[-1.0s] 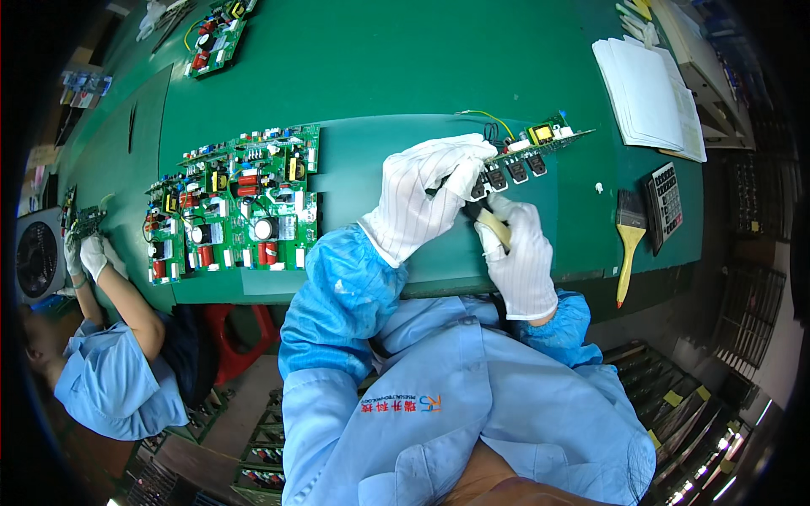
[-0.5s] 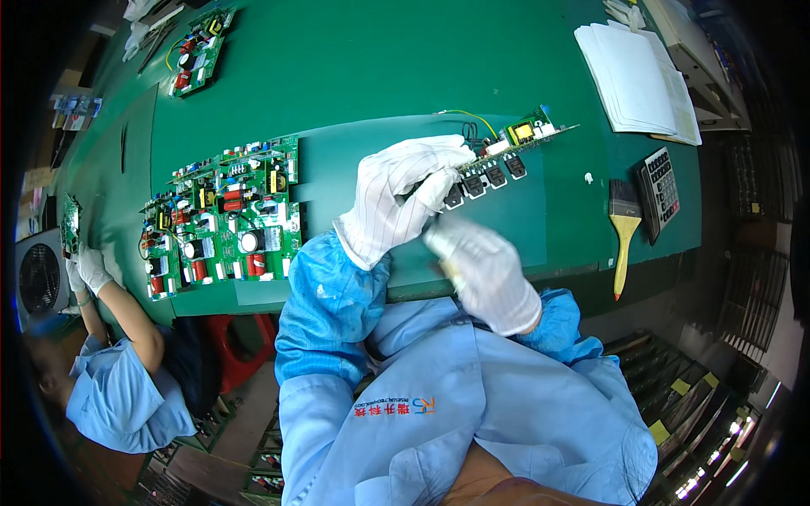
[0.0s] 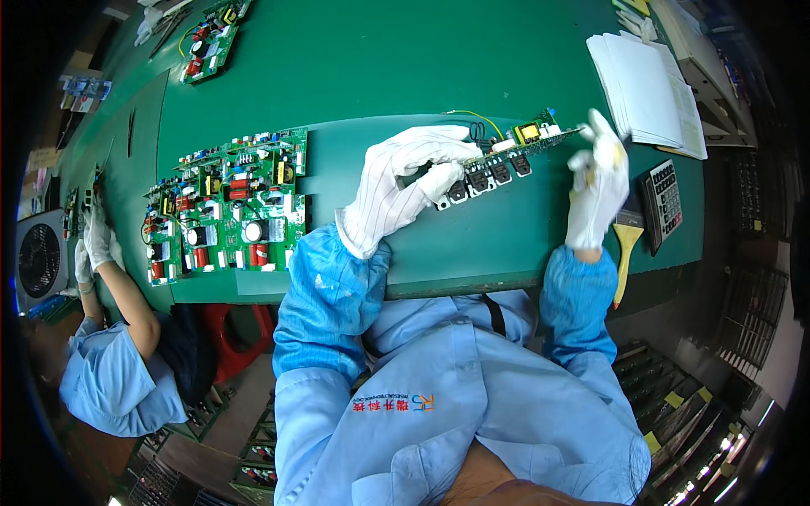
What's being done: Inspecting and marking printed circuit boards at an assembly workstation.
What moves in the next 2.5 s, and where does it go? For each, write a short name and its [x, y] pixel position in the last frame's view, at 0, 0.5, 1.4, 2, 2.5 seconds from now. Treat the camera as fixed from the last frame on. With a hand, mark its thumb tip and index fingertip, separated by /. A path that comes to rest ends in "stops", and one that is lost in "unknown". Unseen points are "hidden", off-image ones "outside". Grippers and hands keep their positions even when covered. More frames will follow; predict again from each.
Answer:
green printed circuit board: [499, 157] [503, 159] [478, 155] stops
small brush with pale handle: [606, 151] [574, 116] [552, 107] [554, 107] [563, 108]
left hand: [449, 172]/[469, 153] [446, 186]/[473, 166] [391, 114]/[402, 108] [391, 104]/[426, 109] [395, 100]/[437, 118]
right hand: [608, 134]/[596, 117] [563, 109]/[533, 103] [559, 107]/[523, 99] [560, 112]/[521, 104] [567, 111]/[520, 100]

